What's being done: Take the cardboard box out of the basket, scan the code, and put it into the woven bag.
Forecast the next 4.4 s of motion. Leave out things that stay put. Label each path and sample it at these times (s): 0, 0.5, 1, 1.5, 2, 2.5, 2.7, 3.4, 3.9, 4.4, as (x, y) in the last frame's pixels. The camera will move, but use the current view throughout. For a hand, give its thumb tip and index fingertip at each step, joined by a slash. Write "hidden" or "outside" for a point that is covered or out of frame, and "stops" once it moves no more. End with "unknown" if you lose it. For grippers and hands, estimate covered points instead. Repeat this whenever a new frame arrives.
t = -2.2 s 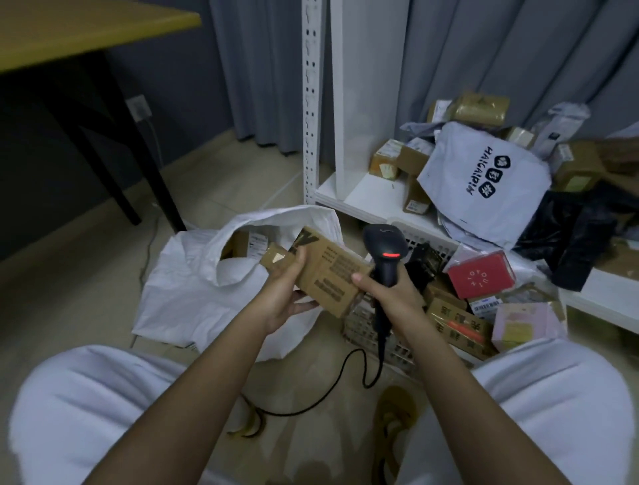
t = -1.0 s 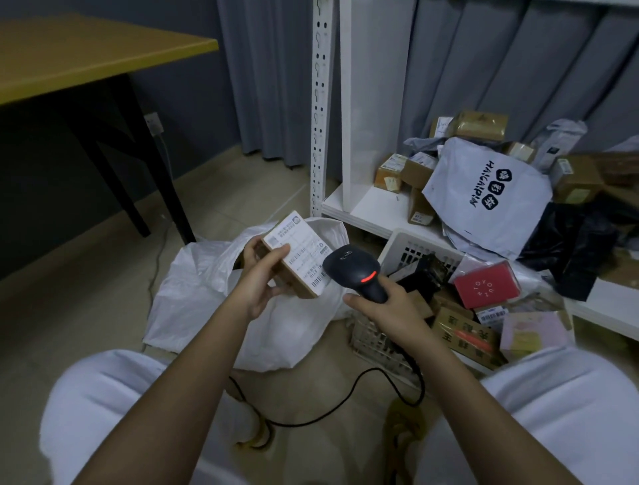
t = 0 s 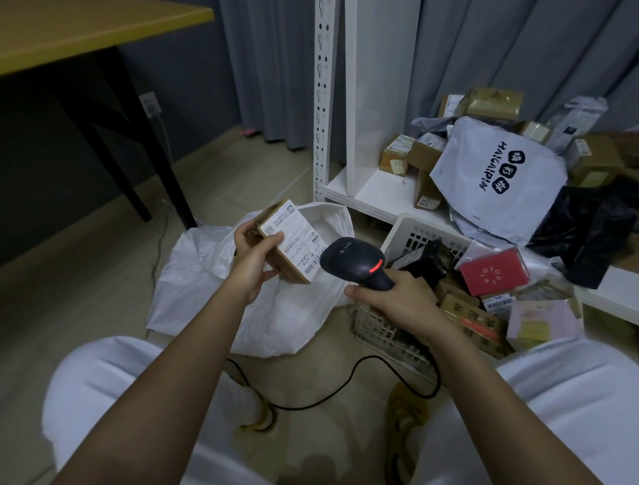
black barcode scanner: (359, 265) (369, 272) (398, 265) (485, 275) (483, 274) (467, 269) (425, 273) (418, 308) (418, 287) (402, 278)
small printed cardboard box: (290, 242) (301, 264) (287, 241) (293, 243) stops
long plain cardboard box: (420, 291) (420, 291) (420, 291) (420, 291) (412, 272) (395, 262) (384, 291) (381, 305) (374, 275) (337, 254)
left hand: (280, 237)/(258, 223) (312, 283)/(284, 247) (304, 264)/(306, 242) (400, 271)/(399, 260) (416, 288)/(388, 259) (377, 288)/(356, 249) (357, 313)/(366, 270) (365, 317)/(365, 321) (363, 309)/(361, 290) (341, 285)/(312, 267)
right hand: (349, 288)/(369, 297) (358, 290)/(362, 296) (385, 277)/(390, 285) (466, 279)/(467, 288) (464, 279)/(464, 283) (444, 267)/(446, 272) (408, 270)/(410, 278) (390, 327)/(401, 321) (388, 297)/(397, 290) (383, 294)/(395, 290)

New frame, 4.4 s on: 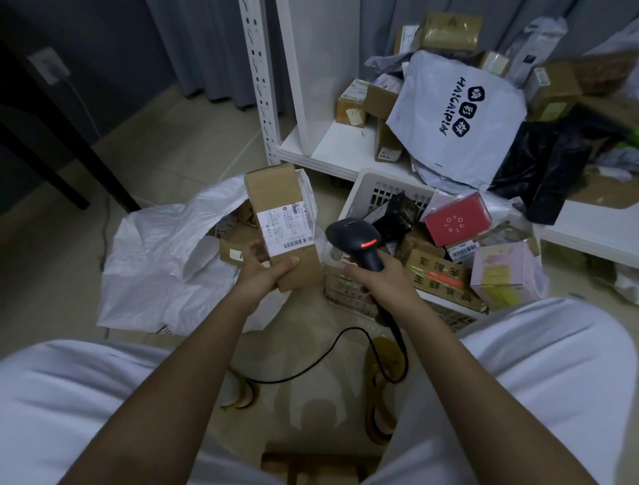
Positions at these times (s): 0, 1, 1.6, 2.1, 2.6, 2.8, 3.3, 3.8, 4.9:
black barcode scanner: (357, 243) (339, 259) (330, 232) (309, 190) (282, 203) (274, 207) (247, 193) (278, 166) (425, 231)
white woven bag: (190, 265) (190, 265) (190, 265) (201, 264) (203, 276) (203, 277) (201, 268) (203, 237) (191, 257)
long plain cardboard box: (284, 226) (261, 222) (254, 217) (255, 208) (205, 217) (205, 217) (205, 217) (205, 217) hidden
left hand: (297, 257)/(266, 241) (279, 253)/(242, 236) (260, 272)/(246, 243) (248, 240)/(241, 215) (207, 288)/(202, 287) (223, 298)/(203, 304) (150, 250)/(151, 252) (110, 196)/(127, 199) (278, 205)/(273, 180)
right hand: (339, 263)/(351, 257) (319, 281)/(334, 284) (315, 253)/(320, 255) (289, 203)/(302, 201) (265, 221)/(277, 217) (259, 224)/(268, 224) (234, 212)/(243, 211) (263, 191)/(269, 187) (405, 251)/(411, 255)

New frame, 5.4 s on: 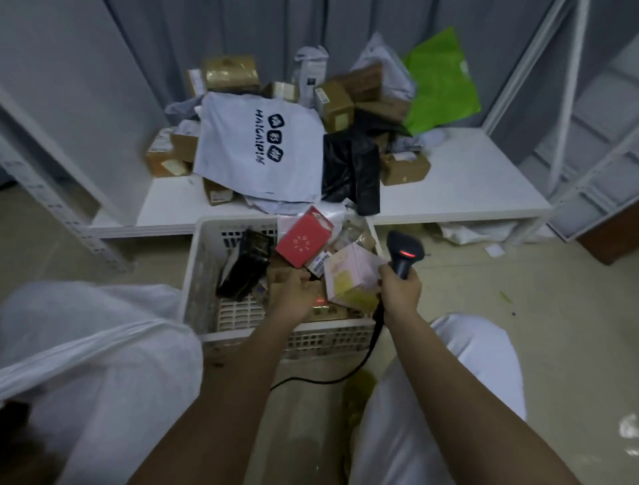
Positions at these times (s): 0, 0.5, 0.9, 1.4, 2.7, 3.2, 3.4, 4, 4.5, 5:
black barcode scanner: (403, 254) (397, 247) (311, 251) (190, 284) (112, 363) (150, 315) (118, 322) (72, 239) (104, 266) (315, 274)
white woven bag: (95, 370) (95, 370) (95, 370) (95, 370) (95, 370) (79, 423) (57, 410) (81, 412) (76, 416) (44, 429)
pink and yellow box: (354, 277) (344, 263) (248, 265) (112, 289) (25, 316) (57, 381) (90, 421) (11, 327) (45, 421) (45, 421)
left hand: (317, 279)/(309, 276) (349, 262)/(315, 252) (265, 304)/(210, 250) (34, 339)/outside outside outside outside outside (46, 372)/(59, 358) (242, 309)/(243, 302)
right hand: (381, 269)/(385, 268) (376, 260)/(380, 259) (285, 246)/(281, 259) (151, 329)/(160, 306) (106, 411)/(133, 398) (145, 358)/(158, 342) (128, 360)/(140, 331) (61, 275)/(71, 268) (86, 299)/(101, 288) (302, 300)/(310, 296)

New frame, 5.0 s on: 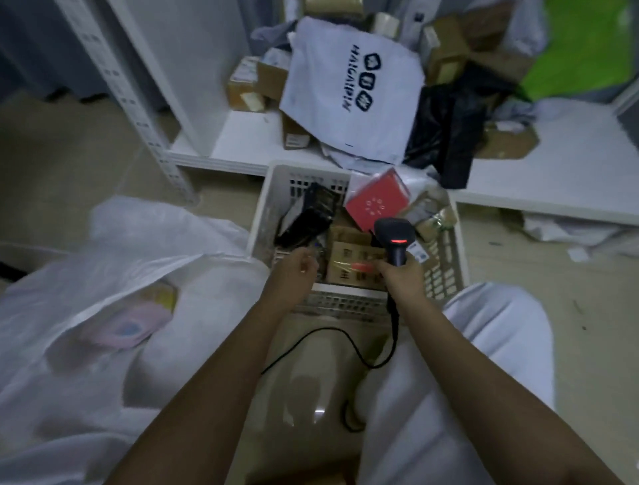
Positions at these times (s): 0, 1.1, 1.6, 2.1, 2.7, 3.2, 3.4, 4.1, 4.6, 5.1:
black barcode scanner: (394, 242) (407, 201) (361, 229) (330, 245) (272, 257) (258, 287) (247, 286) (181, 236) (159, 193) (145, 155)
white woven bag: (125, 320) (125, 320) (125, 320) (125, 320) (125, 320) (125, 320) (125, 320) (157, 324) (148, 330) (108, 316)
cardboard box with green tape: (355, 266) (316, 247) (260, 262) (223, 263) (185, 247) (178, 244) (174, 246) (120, 323) (158, 263) (157, 219)
left hand: (315, 263)/(315, 256) (292, 263)/(272, 219) (202, 270)/(175, 241) (186, 293)/(98, 268) (192, 306)/(112, 247) (181, 302)/(103, 244) (175, 301)/(95, 244) (75, 405)/outside (118, 300)/(83, 251) (139, 257)/(122, 244)
right hand: (375, 266)/(384, 264) (377, 221)/(385, 225) (321, 253)/(334, 250) (293, 261)/(308, 263) (251, 288)/(258, 282) (232, 330)/(261, 331) (226, 332)/(254, 330) (191, 266)/(199, 244) (168, 225)/(167, 221) (141, 190)/(149, 189)

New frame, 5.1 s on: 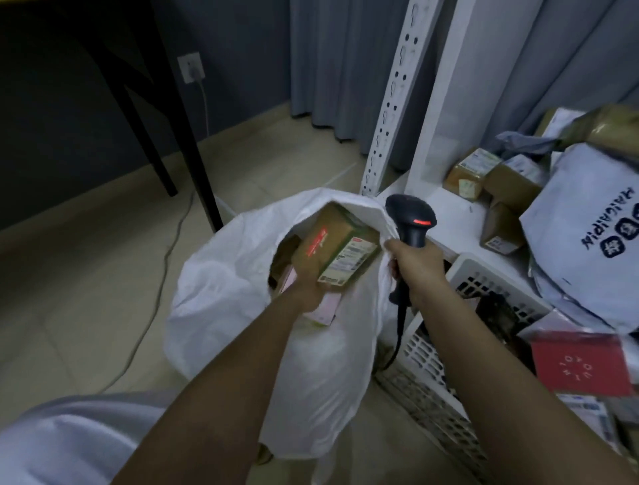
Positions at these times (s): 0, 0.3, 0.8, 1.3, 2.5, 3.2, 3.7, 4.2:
black barcode scanner: (411, 222) (395, 236) (378, 217) (454, 156) (390, 259) (366, 263) (578, 405) outside
white woven bag: (280, 315) (282, 322) (279, 310) (316, 263) (283, 297) (282, 313) (281, 303) (281, 303)
left hand: (329, 283)/(318, 263) (285, 286)/(273, 294) (255, 228)/(260, 235) (282, 114)/(281, 127) (240, 300)/(249, 290) (162, 342)/(165, 323) (399, 347)/(402, 334) (505, 382)/(498, 377)
right hand: (387, 245)/(397, 249) (372, 251)/(381, 262) (358, 232)/(365, 237) (412, 175)/(428, 175) (371, 285)/(380, 279) (349, 296)/(357, 290) (535, 424)/(547, 430) (594, 437)/(618, 452)

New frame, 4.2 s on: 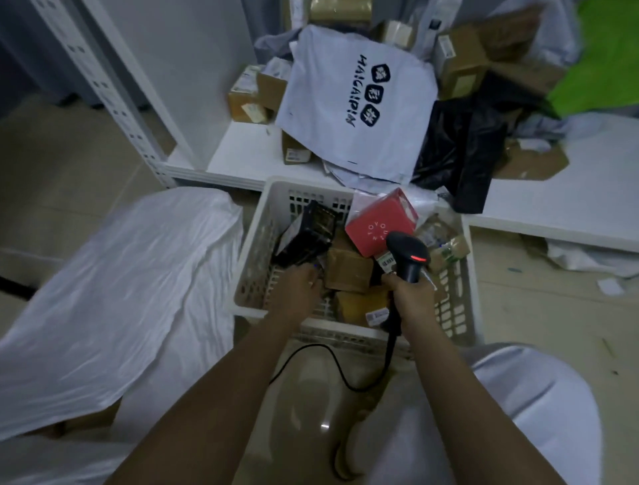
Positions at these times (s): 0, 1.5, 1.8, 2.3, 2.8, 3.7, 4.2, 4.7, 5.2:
black barcode scanner: (408, 258) (330, 319) (304, 323) (231, 349) (213, 346) (250, 306) (260, 284) (258, 272) (258, 267)
white woven bag: (130, 310) (130, 310) (130, 310) (130, 310) (130, 310) (132, 331) (135, 327) (129, 331) (119, 351)
black box with white label: (305, 235) (270, 298) (232, 297) (114, 245) (101, 253) (181, 286) (200, 274) (196, 259) (198, 248)
left hand: (317, 278)/(315, 276) (277, 363)/(260, 311) (204, 333)/(221, 322) (127, 320)/(81, 285) (111, 328)/(65, 292) (135, 350)/(139, 341) (172, 335)/(154, 321) (190, 330)/(153, 310) (121, 286)/(124, 296)
right hand: (382, 282)/(396, 283) (288, 327)/(298, 313) (269, 343)/(274, 322) (206, 400)/(234, 385) (192, 392)/(220, 383) (200, 328)/(233, 306) (217, 302)/(251, 289) (212, 285)/(247, 274) (218, 280)/(245, 269)

